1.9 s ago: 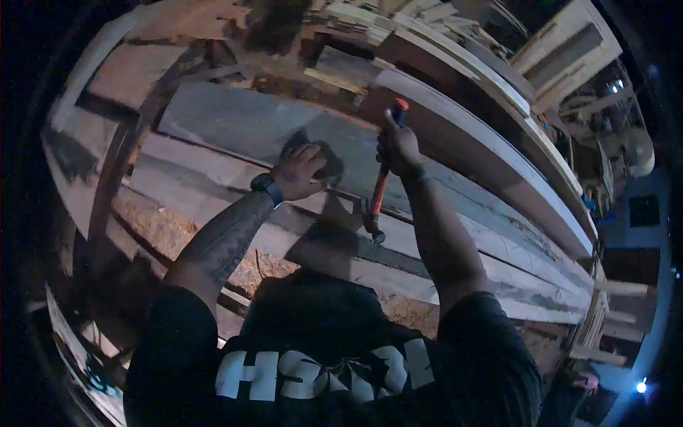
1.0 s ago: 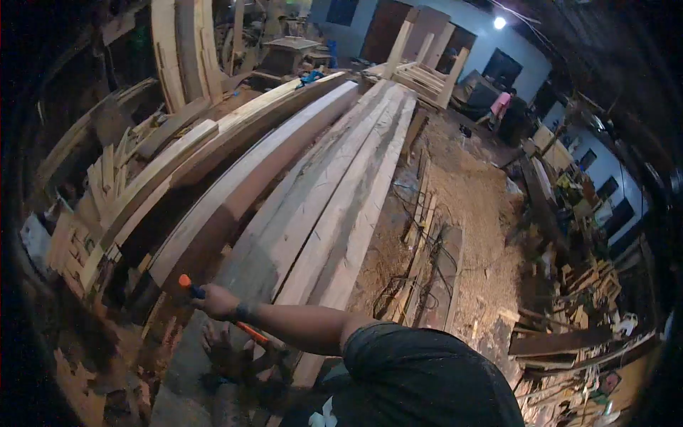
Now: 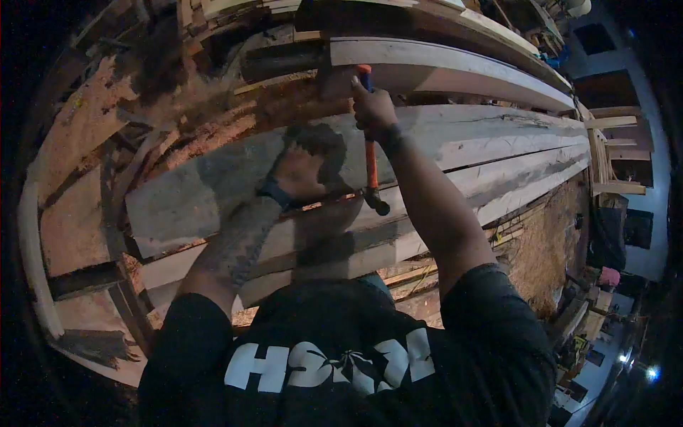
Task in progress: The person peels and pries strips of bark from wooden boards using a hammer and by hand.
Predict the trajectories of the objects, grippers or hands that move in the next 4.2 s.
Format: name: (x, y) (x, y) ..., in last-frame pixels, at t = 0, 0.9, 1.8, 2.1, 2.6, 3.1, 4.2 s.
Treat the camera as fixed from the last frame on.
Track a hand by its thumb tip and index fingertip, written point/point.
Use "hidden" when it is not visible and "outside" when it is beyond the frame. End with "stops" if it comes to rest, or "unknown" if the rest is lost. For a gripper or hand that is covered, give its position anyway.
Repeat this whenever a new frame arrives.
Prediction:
orange and blue claw hammer: (369, 144) (362, 141) (367, 145) (397, 150) (398, 181) (367, 178) (320, 172)
left hand: (336, 187)/(331, 151) (329, 199)/(324, 145) (247, 146)/(230, 147) stops
right hand: (352, 82)/(358, 99) (341, 91)/(344, 102) (332, 99)/(342, 110) (385, 98)/(388, 113) (414, 146)/(414, 156) (358, 121)/(366, 135) (290, 121)/(303, 132)

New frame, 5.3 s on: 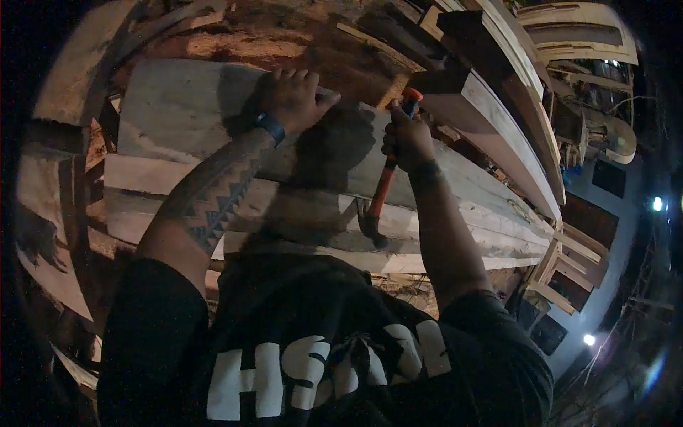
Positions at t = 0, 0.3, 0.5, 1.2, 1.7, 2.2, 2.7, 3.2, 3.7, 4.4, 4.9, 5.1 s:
orange and blue claw hammer: (388, 167) (391, 165) (394, 164) (426, 213) (394, 154) (391, 252) (404, 208) (376, 259) (393, 263) (414, 274) (439, 271) (423, 219)
long dark bark strip: hidden hidden hidden (382, 211) (382, 211) (403, 220) (418, 219) (413, 215) hidden outside outside outside
left hand: (335, 97)/(312, 79) (335, 96)/(312, 79) (333, 97)/(312, 81) (331, 96)/(311, 81) (327, 91)/(310, 81) (373, 187)/(379, 171) (394, 198)/(396, 172) (406, 217)/(411, 185) outside unknown
right hand: (392, 103)/(397, 118) (400, 100)/(399, 115) (407, 99)/(404, 114) (462, 191)/(456, 200) (400, 107)/(398, 108) (397, 242)/(398, 229) (403, 184)/(410, 192) (345, 262)/(353, 246) (356, 269)/(363, 245) (390, 273)/(406, 267) (481, 248)/(471, 252) (459, 171)/(454, 175)

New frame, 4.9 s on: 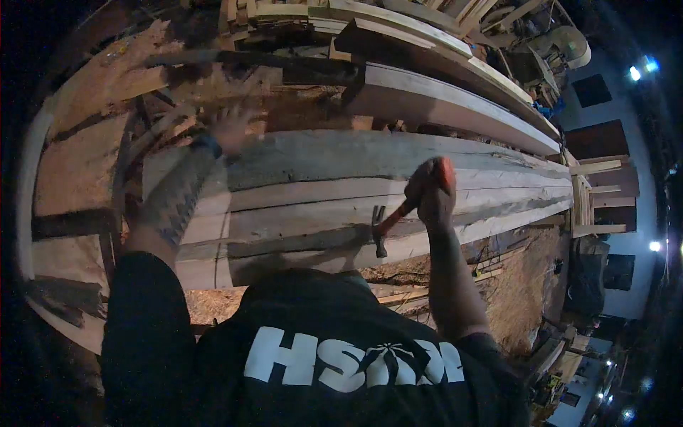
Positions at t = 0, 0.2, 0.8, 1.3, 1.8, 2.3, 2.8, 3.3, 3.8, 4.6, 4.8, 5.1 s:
orange and blue claw hammer: (408, 204) (377, 175) (341, 142) (389, 183) (395, 148) (420, 171) (389, 144) (292, 166) (265, 179) (273, 139) (273, 152) (291, 171)
left hand: (260, 135)/(250, 103) (252, 154)/(237, 131) (251, 149)/(238, 132) (267, 153)/(250, 128) (321, 178)/(317, 142) (325, 182)/(326, 149) (197, 151)/(185, 137) (186, 156)/(174, 145) stops
right hand: (430, 164)/(425, 174) (379, 124)/(380, 130) (329, 86)/(328, 93) (423, 145)/(415, 154) (392, 95)/(392, 100) (450, 151)/(443, 156) (369, 99)/(371, 104) (271, 108)/(275, 119) (267, 136)/(268, 140) (260, 79)/(262, 84) (274, 91)/(273, 94) (319, 109)/(319, 118)

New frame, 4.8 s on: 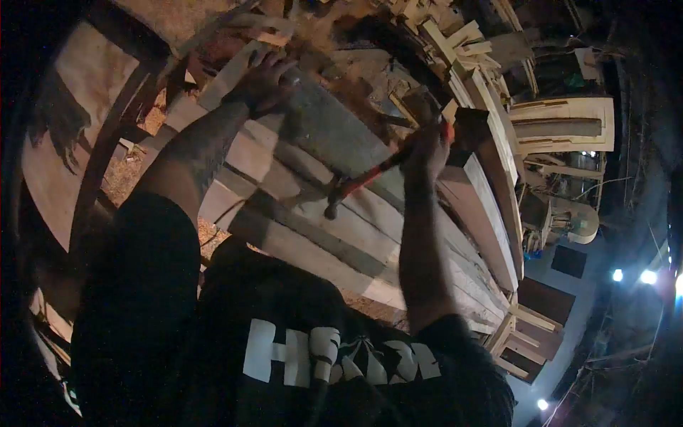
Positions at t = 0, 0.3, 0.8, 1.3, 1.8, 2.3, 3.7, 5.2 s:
orange and blue claw hammer: (386, 165) (395, 197) (357, 169) (314, 145) (335, 124) (313, 132) (321, 112) (313, 98)
left hand: (293, 81)/(293, 61) (297, 84)/(295, 59) (374, 168)/(375, 151) (347, 121)/(336, 127) (363, 100)/(352, 108) (348, 115)/(328, 122) (338, 91)/(334, 93) (343, 55)/(330, 64)
right hand: (434, 129)/(429, 128) (456, 180)/(448, 183) (401, 147)/(408, 133) (411, 164)/(416, 163) (413, 166)/(415, 168) (408, 167)/(410, 173) stops

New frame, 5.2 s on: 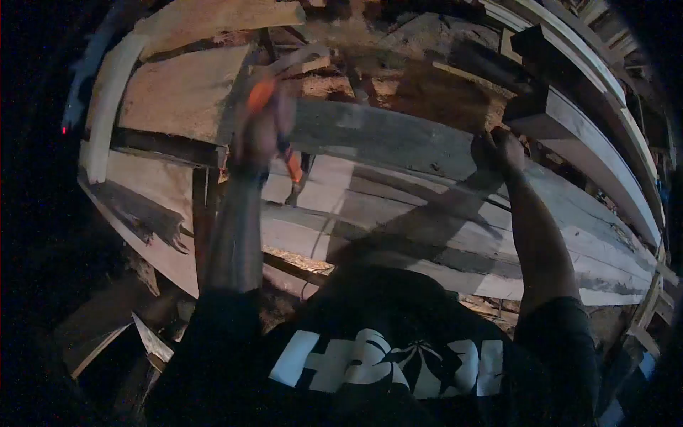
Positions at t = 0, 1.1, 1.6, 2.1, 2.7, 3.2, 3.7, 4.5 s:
orange and blue claw hammer: (280, 144) (218, 203) (221, 204) (218, 202) (268, 162) (466, 136) (473, 162) (460, 150)
short dark bark strip: (403, 185) (392, 180) (440, 152) hidden hidden hidden hidden hidden
left hand: (273, 93)/(277, 104) (198, 180)/(210, 181) (204, 179)/(209, 177) (211, 182)/(207, 173) (300, 162)/(302, 151) (464, 176)/(467, 165) (472, 215)/(475, 197) (466, 190)/(469, 179)
right hand: (485, 135)/(493, 137) (417, 189)/(421, 163) (429, 157)/(433, 151) unknown

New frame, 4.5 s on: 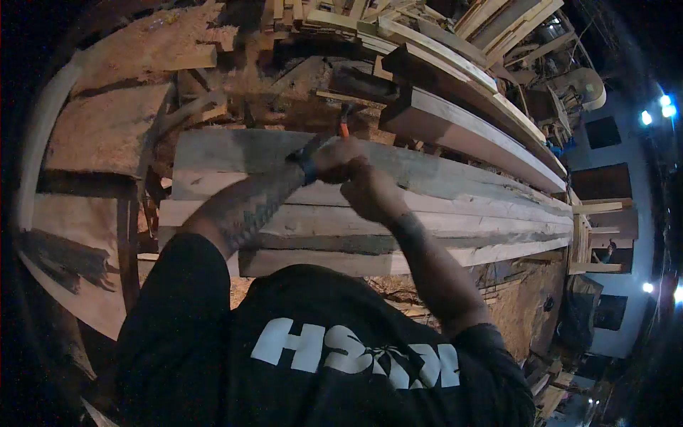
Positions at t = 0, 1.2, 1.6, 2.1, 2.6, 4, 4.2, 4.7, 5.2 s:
orange and blue claw hammer: (346, 144) hidden (375, 113) (370, 83) (383, 144) (391, 149) (394, 152) (400, 160) (420, 162)
left hand: (357, 174)/(357, 165) (340, 108)/(344, 103) (302, 149)/(303, 142) (302, 160)/(292, 146) (313, 157)/(297, 129) (391, 171)/(395, 163) (393, 171)/(393, 164) (409, 148)/(405, 153) (428, 164)/(426, 156)
right hand: (349, 188)/(347, 173) (344, 63)/(346, 61) (367, 106)/(369, 104) (363, 82)/(361, 77) (369, 194)/(363, 185) (382, 192)/(381, 177) (389, 158)/(386, 147) (453, 226)/(452, 208) (459, 232)/(463, 222)

